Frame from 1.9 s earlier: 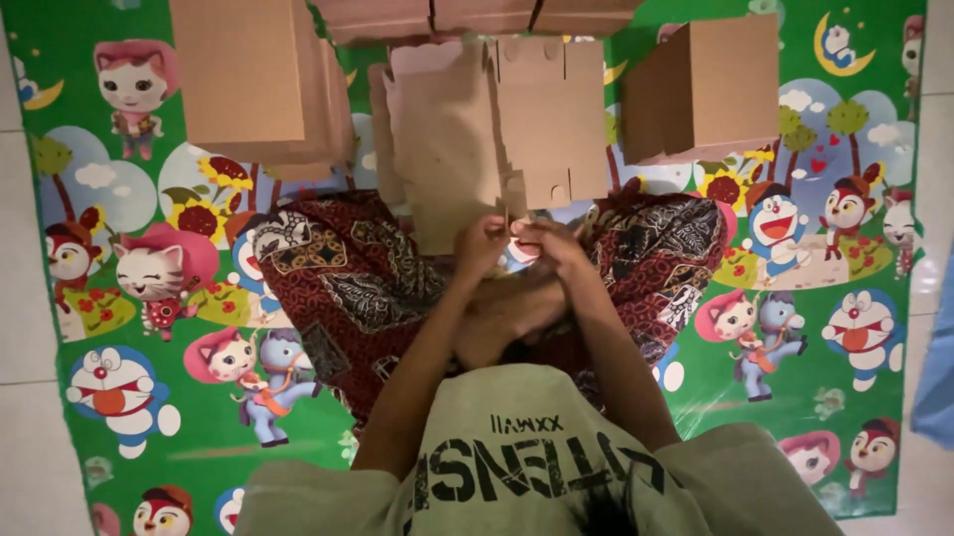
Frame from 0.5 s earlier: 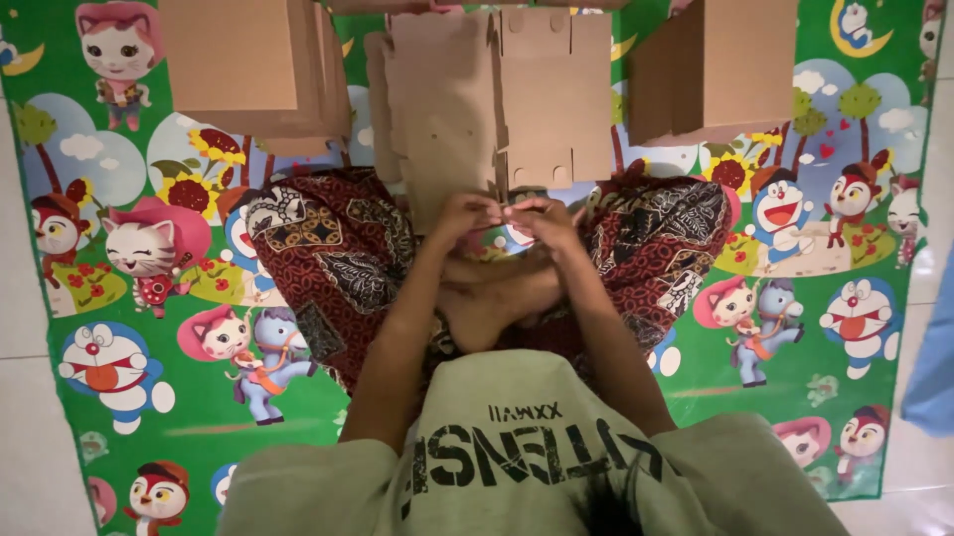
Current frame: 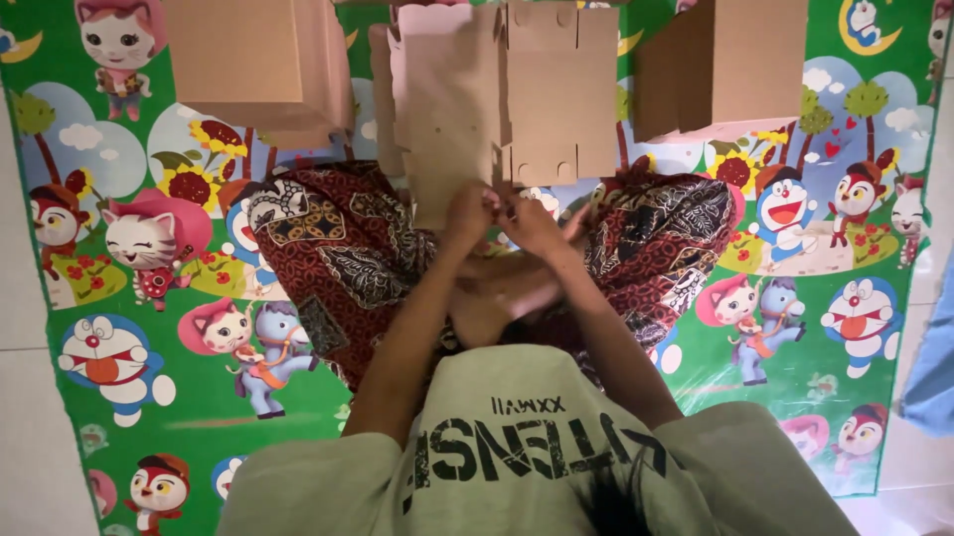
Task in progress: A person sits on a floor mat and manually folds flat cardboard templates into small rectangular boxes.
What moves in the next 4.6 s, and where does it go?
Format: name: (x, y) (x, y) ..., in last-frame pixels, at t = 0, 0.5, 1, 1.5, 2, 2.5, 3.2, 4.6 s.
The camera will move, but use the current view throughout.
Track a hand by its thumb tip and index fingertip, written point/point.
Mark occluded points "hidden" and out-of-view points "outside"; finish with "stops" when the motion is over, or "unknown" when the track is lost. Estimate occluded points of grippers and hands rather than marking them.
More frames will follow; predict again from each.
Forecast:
brown cardboard box template: (452, 119) (454, 117) (489, 136) (526, 143) (519, 127) (507, 107) (496, 120) (489, 122)
left hand: (491, 207)/(496, 201) (461, 203)/(469, 190) (499, 226)/(430, 155) (533, 262)/(464, 164) (496, 230)/(440, 170) (439, 192)/(443, 169) (453, 205)/(445, 185) (451, 205)/(442, 193)
right hand: (497, 214)/(501, 215) (508, 201)/(513, 201) (542, 199)/(552, 223) (565, 208)/(582, 236) (582, 194)/(602, 218) (547, 194)/(556, 196) (540, 219)/(553, 210) (524, 217)/(544, 207)

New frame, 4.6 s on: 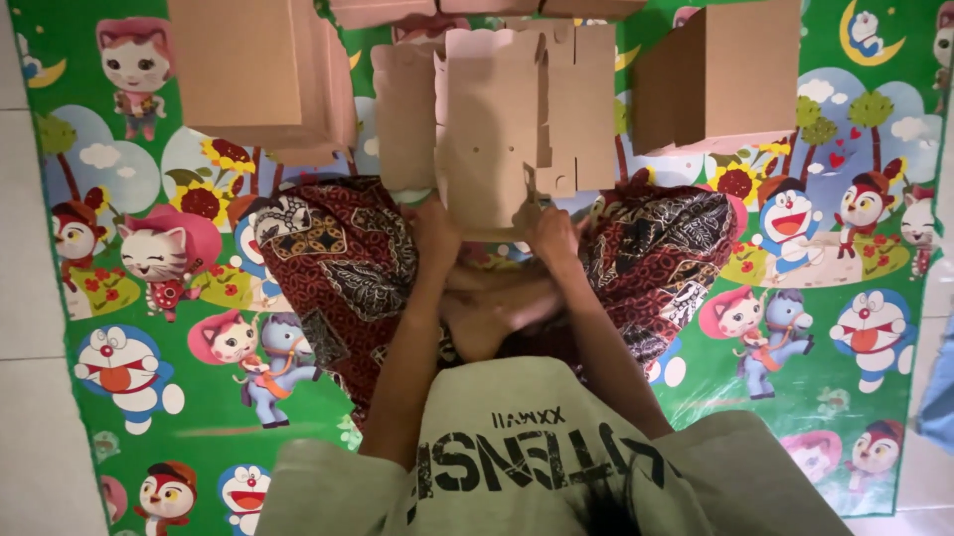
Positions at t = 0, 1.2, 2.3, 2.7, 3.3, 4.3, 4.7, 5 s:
brown cardboard box template: (490, 137) (486, 155) (470, 174) (476, 177) (482, 176) (475, 167) (480, 163) (469, 158)
left hand: (453, 218)/(444, 207) (532, 187)/(529, 191) (515, 210)/(505, 200) (512, 213)/(502, 207) (520, 240)/(513, 247) (522, 203)/(517, 197) (519, 193)/(513, 186) (512, 194)/(511, 186)
right hand: (525, 230)/(546, 220) (553, 199)/(551, 198) (521, 211)/(523, 210) (513, 212)/(526, 215) (507, 215)/(518, 212) (507, 213)/(514, 198) (515, 220)/(523, 198) (510, 214)/(522, 184)

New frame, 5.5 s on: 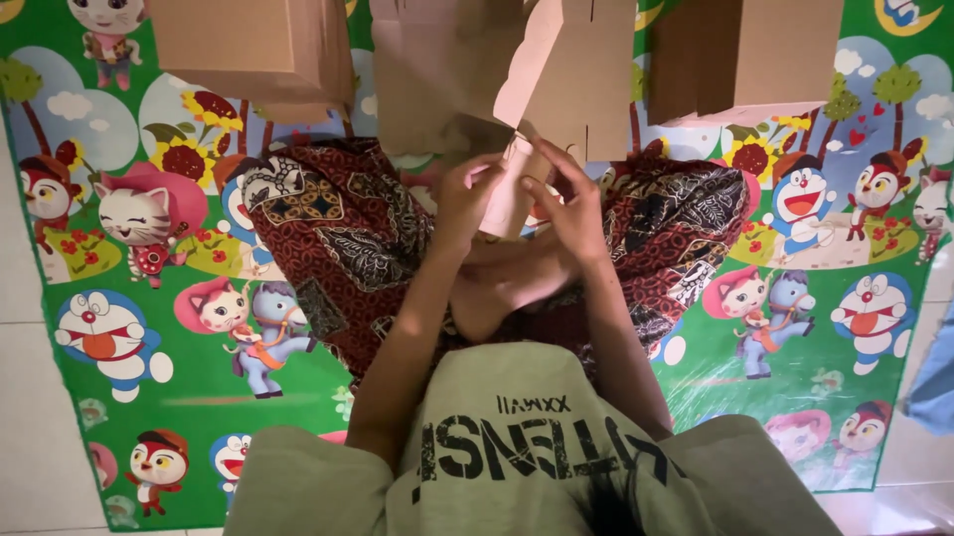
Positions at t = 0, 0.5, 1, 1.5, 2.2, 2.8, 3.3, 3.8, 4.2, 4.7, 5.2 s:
brown cardboard box template: (477, 134) (477, 138) (476, 139) (470, 144) (475, 137) (481, 153) (467, 166) (467, 176) stops
left hand: (506, 167)/(505, 157) (514, 173)/(508, 170) (508, 182)/(507, 176) (503, 183)/(502, 178) (507, 182)/(505, 163) (504, 199)/(498, 184) (497, 205)/(468, 221) (498, 212)/(498, 225) (495, 214)/(494, 215) (500, 212)/(497, 209) (503, 218)/(497, 215)
right hand: (522, 181)/(534, 141) (520, 192)/(532, 150) (519, 196)/(529, 156) (521, 203)/(527, 163) (543, 199)/(552, 157) (535, 194)/(545, 159) (520, 206)/(524, 171) (497, 221)/(506, 159) (493, 232)/(502, 168) (502, 221)/(513, 159) (507, 226)/(511, 177)

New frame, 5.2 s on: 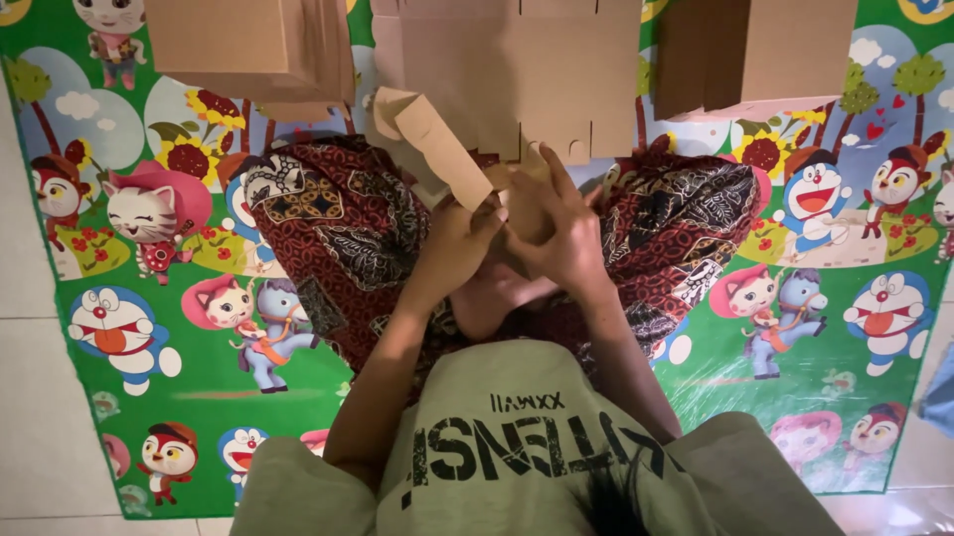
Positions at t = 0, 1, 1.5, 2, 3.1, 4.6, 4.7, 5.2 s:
brown cardboard box template: (471, 185) (477, 163) (484, 151) (476, 167) (476, 150) stops
left hand: (505, 219)/(500, 216) (526, 197)/(519, 189) (523, 187)/(510, 173) (531, 173)/(506, 158) (516, 186)/(512, 193) (517, 176)/(511, 178) (514, 176)/(515, 183) (528, 187)/(520, 182)
right hand: (510, 226)/(514, 177) (510, 220)/(537, 159) (517, 210)/(544, 157) (511, 191)/(541, 146) (505, 198)/(535, 135) stops

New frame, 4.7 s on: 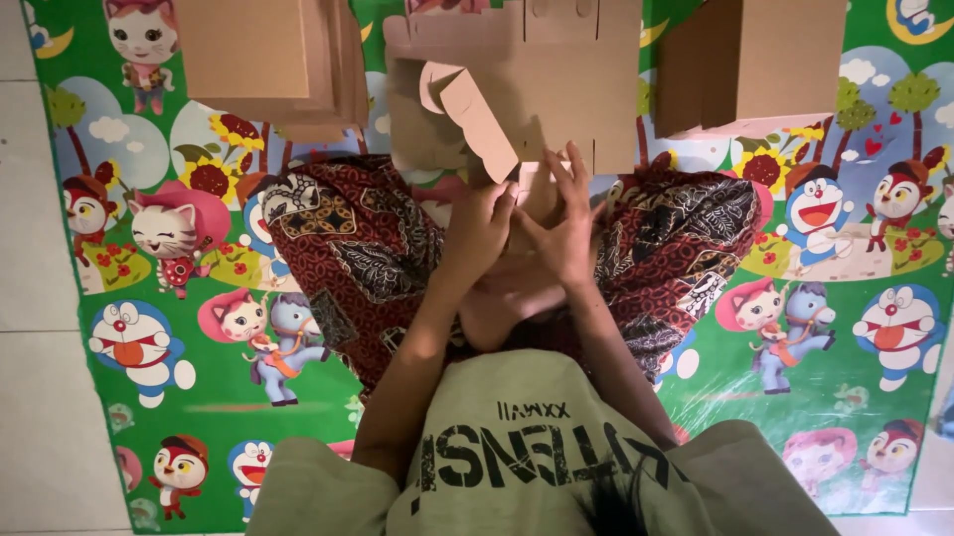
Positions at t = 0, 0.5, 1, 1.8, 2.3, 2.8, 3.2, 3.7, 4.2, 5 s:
brown cardboard box template: (480, 167) (483, 168) (480, 170) (480, 172) (507, 129) (501, 134) (501, 136) (488, 138) (479, 139) (481, 150)
left hand: (516, 190)/(518, 197) (530, 201)/(522, 196) (525, 203)/(516, 197) (537, 184)/(509, 174) (527, 125)/(534, 108) (511, 170)/(516, 161) (542, 173)/(535, 157) (531, 172)/(525, 163) (523, 169)/(519, 162) (526, 181)/(504, 192)
right hand: (511, 210)/(543, 151) (514, 210)/(542, 152) (516, 210)/(543, 151) (517, 211)/(543, 154) (531, 184)/(576, 138) (550, 191)/(577, 144) (532, 197)/(575, 140) (517, 194)/(565, 134) (512, 195)/(556, 137) (519, 196)/(551, 128)

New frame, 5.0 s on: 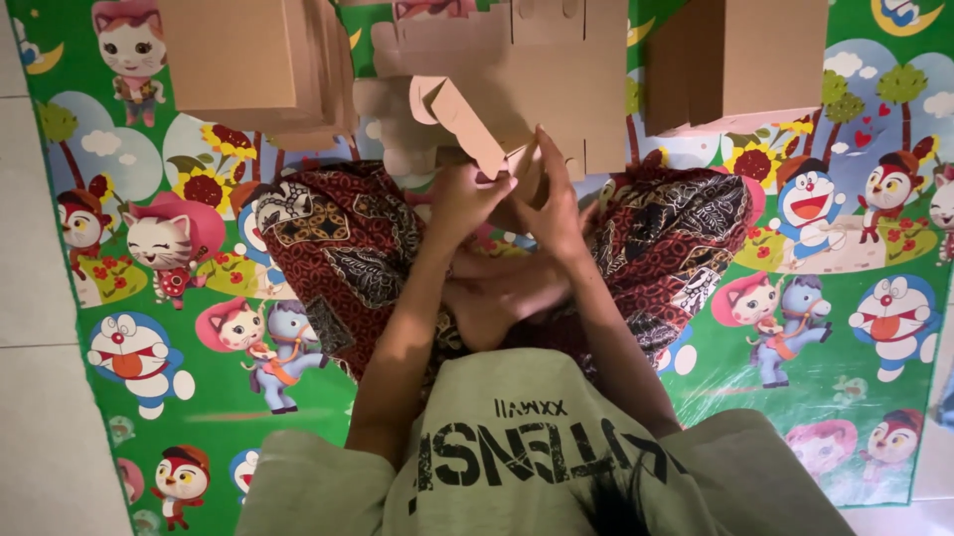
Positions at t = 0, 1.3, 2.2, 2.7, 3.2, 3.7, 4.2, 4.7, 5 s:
brown cardboard box template: (470, 152) (479, 136) (501, 148) (504, 146) (481, 132) (494, 135) (491, 146) (488, 135) (485, 121)
left hand: (515, 181)/(493, 192) (573, 173)/(560, 174) (561, 172)/(561, 144) (553, 170)/(550, 159) (531, 143)/(530, 142) (548, 151)/(548, 136) (540, 156)/(548, 144) (551, 148)/(551, 149) (542, 145)/(537, 151)
right hand: (509, 196)/(537, 127) (531, 230)/(584, 193) (563, 171)/(586, 151) (589, 141)/(588, 140) (549, 152)/(551, 150) (543, 149)/(551, 145) (549, 160)/(554, 155) (546, 158)/(555, 156) (578, 150)/(592, 129)

